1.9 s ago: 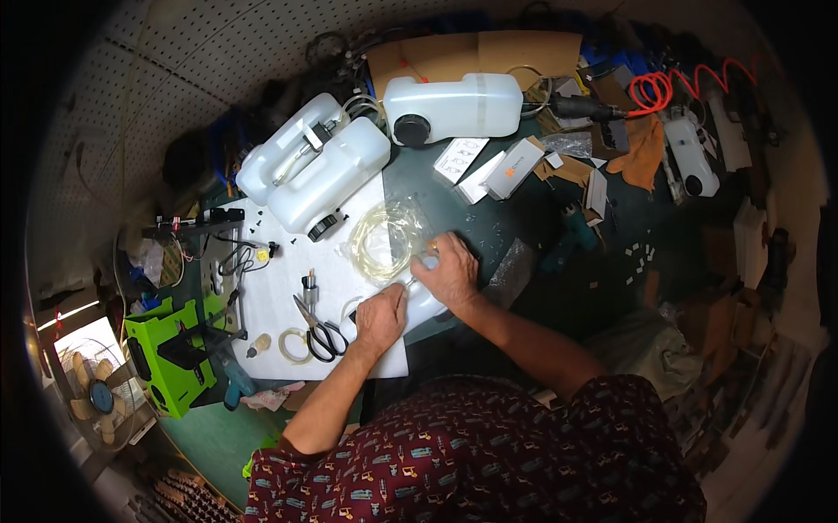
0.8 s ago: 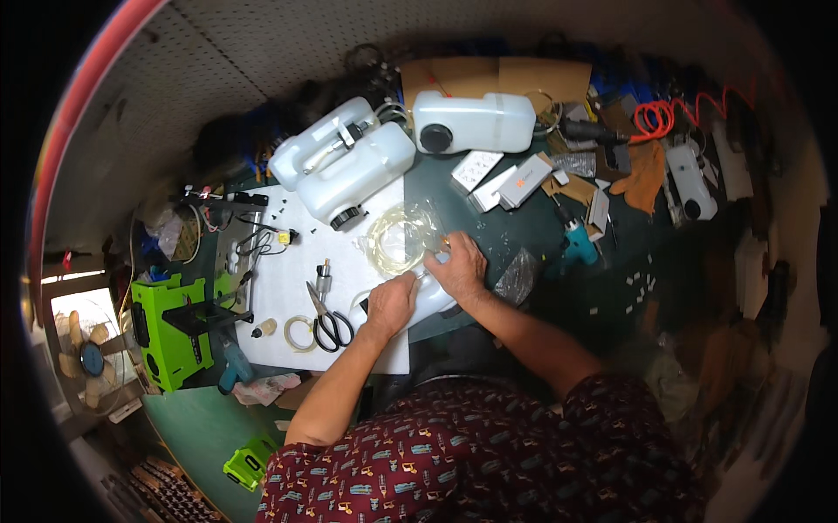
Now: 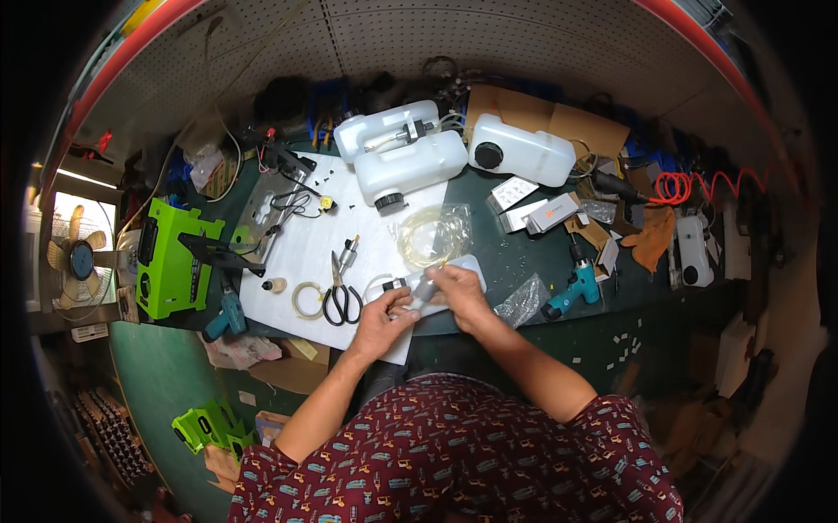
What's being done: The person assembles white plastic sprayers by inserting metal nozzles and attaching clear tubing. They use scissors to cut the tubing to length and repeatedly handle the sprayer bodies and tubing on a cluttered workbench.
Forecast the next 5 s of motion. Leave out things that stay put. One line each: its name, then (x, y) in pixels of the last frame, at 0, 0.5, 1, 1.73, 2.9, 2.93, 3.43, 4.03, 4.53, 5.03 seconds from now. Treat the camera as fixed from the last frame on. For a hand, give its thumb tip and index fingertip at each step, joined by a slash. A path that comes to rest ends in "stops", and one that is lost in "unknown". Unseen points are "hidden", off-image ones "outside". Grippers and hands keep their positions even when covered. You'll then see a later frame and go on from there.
white plastic tank with black cap and clamp: (435, 290) (422, 295) (423, 293) (416, 295) (420, 295) (421, 296) (430, 298) (430, 296) (425, 296) (416, 297)
metal cylindrical nozzle with brass tip: (424, 288) (386, 277) (389, 281) (324, 308) (279, 287) stops
small bottle with black cap: (275, 285) (275, 285) (275, 285) (275, 285) (362, 288) (376, 293) (396, 294) (397, 293) (372, 283) (279, 256)
left hand: (412, 311)/(410, 293) (372, 286)/(376, 281) (375, 287)/(379, 281) (319, 320)/(321, 311) (369, 300)/(362, 278) (377, 304)/(371, 281) (397, 309)/(394, 287) (396, 308)/(393, 285) (383, 295)/(373, 272) (295, 259)/(282, 247)
right hand: (431, 268)/(424, 276) (431, 284)/(430, 279) (428, 278)/(428, 277) (369, 286)/(362, 278) (434, 286)/(431, 279) (433, 286)/(431, 279) (429, 286)/(425, 278) (427, 285)/(424, 278) (428, 285)/(426, 279) (435, 285)/(434, 278)

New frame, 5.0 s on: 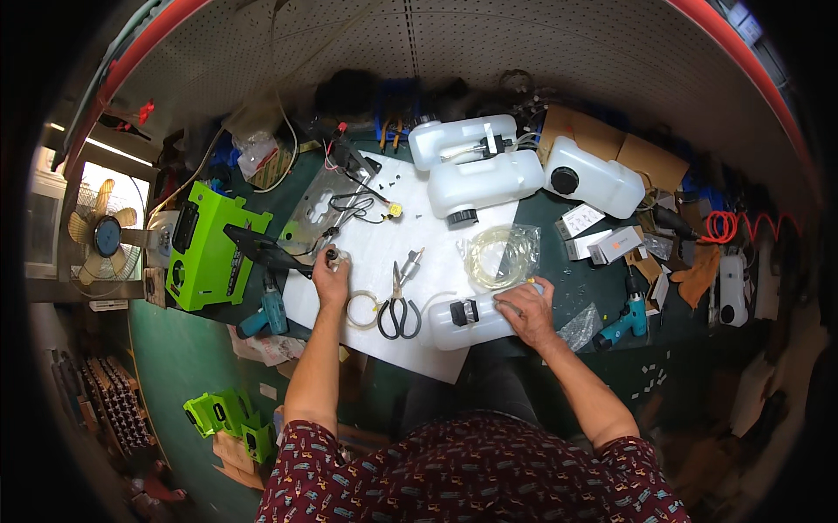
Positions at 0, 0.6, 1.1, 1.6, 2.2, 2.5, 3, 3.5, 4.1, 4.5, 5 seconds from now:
metal cylindrical nozzle with brass tip: (328, 292) (330, 294) (424, 326) (437, 317) (445, 317) stops
left hand: (346, 263)/(333, 248) (332, 306)/(322, 289) (420, 339)/(423, 316) (425, 324)/(424, 315) (430, 327)/(424, 315) (437, 327)/(431, 317) (429, 327)/(426, 319) (434, 327)/(434, 315) (436, 325)/(433, 314) (432, 329)/(425, 321) (437, 331)/(432, 324)
right hand: (499, 307)/(498, 300) (498, 308)/(497, 300) (496, 308)/(495, 300) (493, 311)/(493, 299) (471, 332)/(476, 306) (470, 330)/(475, 309) (472, 328)/(476, 308) (470, 327)/(475, 305) (481, 326)/(481, 303) stops

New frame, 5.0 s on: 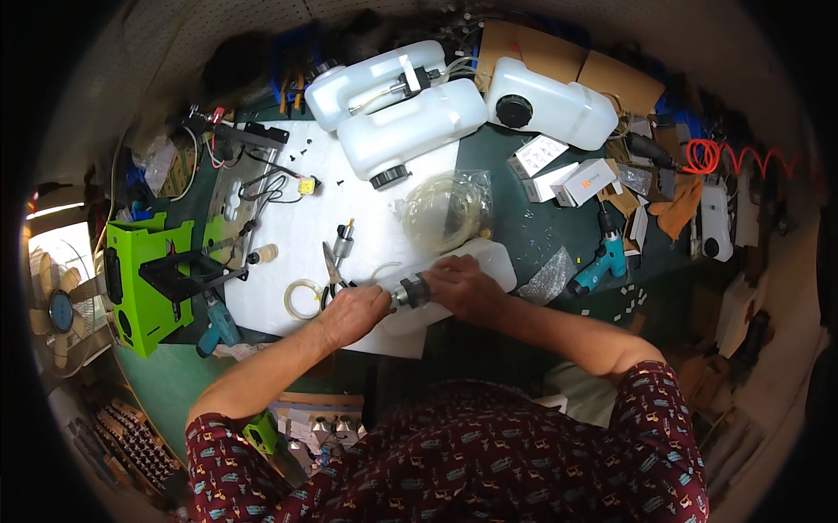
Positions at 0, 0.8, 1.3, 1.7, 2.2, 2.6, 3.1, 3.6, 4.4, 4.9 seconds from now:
black-handled scissors: (334, 281) (334, 281) (334, 281) (334, 281) (334, 281) (334, 281) (334, 281) (334, 281) (349, 287) (434, 284)
left hand: (388, 311)/(381, 305) (400, 305)/(392, 300) (389, 300)/(386, 294) (394, 302)/(390, 296) (392, 299)/(389, 278) (371, 314)/(367, 297) (434, 281)/(429, 267) (420, 276)/(415, 266) (364, 308)/(350, 304) (445, 313)/(431, 319)
right hand: (435, 299)/(427, 278) (444, 296)/(431, 273) (435, 287)/(428, 275) (439, 288)/(425, 270) (445, 286)/(434, 261) (480, 275)/(466, 253) (452, 274)/(449, 267) (446, 266)/(446, 264) (450, 257)/(449, 254) (445, 260)/(444, 256)

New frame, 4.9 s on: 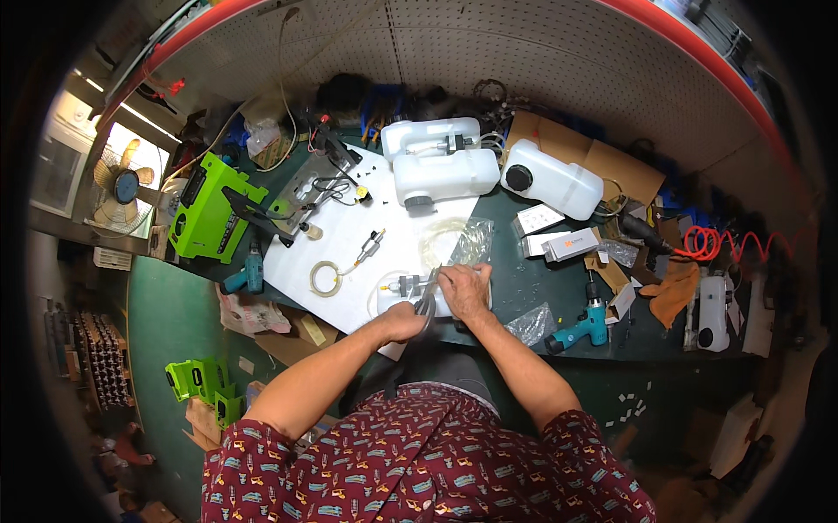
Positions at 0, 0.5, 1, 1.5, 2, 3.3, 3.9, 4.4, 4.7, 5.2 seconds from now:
white plastic tank with black cap and clamp: (429, 295) (430, 295) (425, 295) (434, 298) (431, 296) (431, 298) (434, 298) (438, 298) (443, 299) (447, 302)
black-handled scissors: (428, 295) (427, 289) (366, 275) (336, 279) (431, 297) (443, 297) (348, 276) stops
left hand: (430, 322)/(417, 328) (429, 319)/(418, 326) (379, 297)/(368, 297) (345, 298)/(334, 298) (436, 324)/(419, 334) (452, 322)/(438, 325) (354, 294)/(340, 290) (427, 290)/(422, 275) stops
right hand: (442, 278)/(442, 276) (439, 278)/(439, 279) (438, 276)/(436, 277) (443, 278)/(443, 280) (443, 279)/(445, 279) (454, 279)/(456, 276) (446, 278)/(447, 277) (447, 276)/(449, 278) (453, 280)/(454, 281) (460, 285)/(460, 285)

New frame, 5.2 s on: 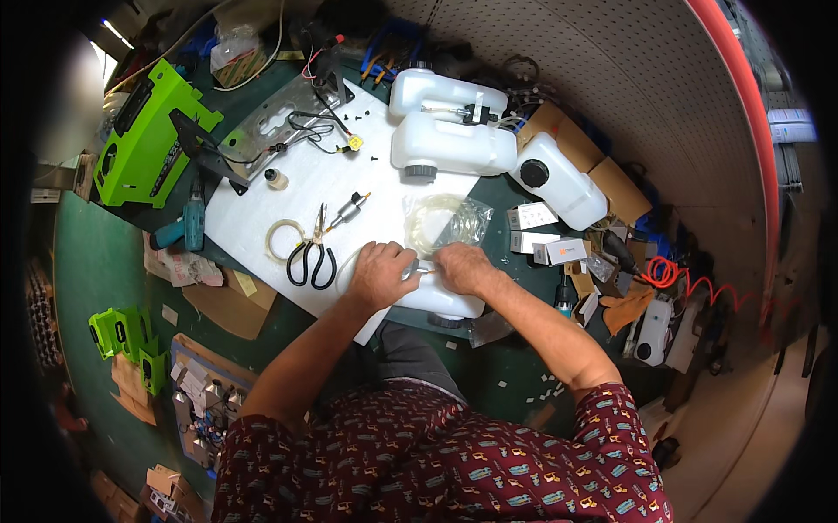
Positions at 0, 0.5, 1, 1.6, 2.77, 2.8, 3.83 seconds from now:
white plastic tank with black cap and clamp: (427, 286) (427, 286) (425, 289) (424, 287) (416, 281) (416, 280) (405, 281)
left hand: (411, 275)/(410, 257) (412, 274)/(410, 256) (411, 273)/(410, 257) (408, 273)/(404, 260) (354, 242)/(356, 227) (352, 248)/(354, 234) (372, 246)/(389, 233)
right hand: (446, 271)/(443, 270) (445, 271)/(444, 271) (433, 275)/(435, 271) (439, 275)/(439, 276) (440, 288)/(452, 255) (433, 293)/(447, 257) (425, 328)/(450, 247)

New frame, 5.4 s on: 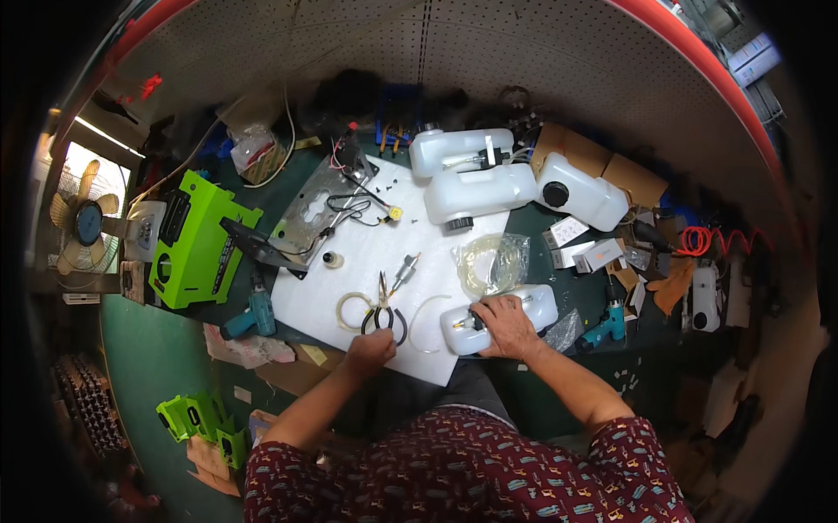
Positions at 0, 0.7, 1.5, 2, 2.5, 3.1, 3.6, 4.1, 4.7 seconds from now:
coil of clear tubing: (491, 265) (492, 262) (523, 257) (622, 307) (639, 353) (637, 375) (677, 367) (699, 380) (759, 332)
clear plastic bag: (495, 263) (493, 260) (502, 253) (516, 248) (558, 244) (558, 244) (558, 244) (558, 244) hidden
left hand: (391, 344)/(385, 345) (466, 285)/(451, 267) (488, 255)/(489, 247) (464, 208)/(471, 214) (593, 295)/(591, 261) (613, 332)/(613, 339) (657, 341)/(658, 352) (691, 350)/(690, 360) (718, 297)/(714, 295)
right hand: (483, 347)/(474, 307) (521, 256)/(527, 253) (521, 261)/(536, 234) (621, 310)/(624, 304) (646, 357)/(638, 357) (661, 397)/(651, 388) (659, 393)/(659, 382) (684, 384)/(684, 381) (768, 358)/(770, 354)

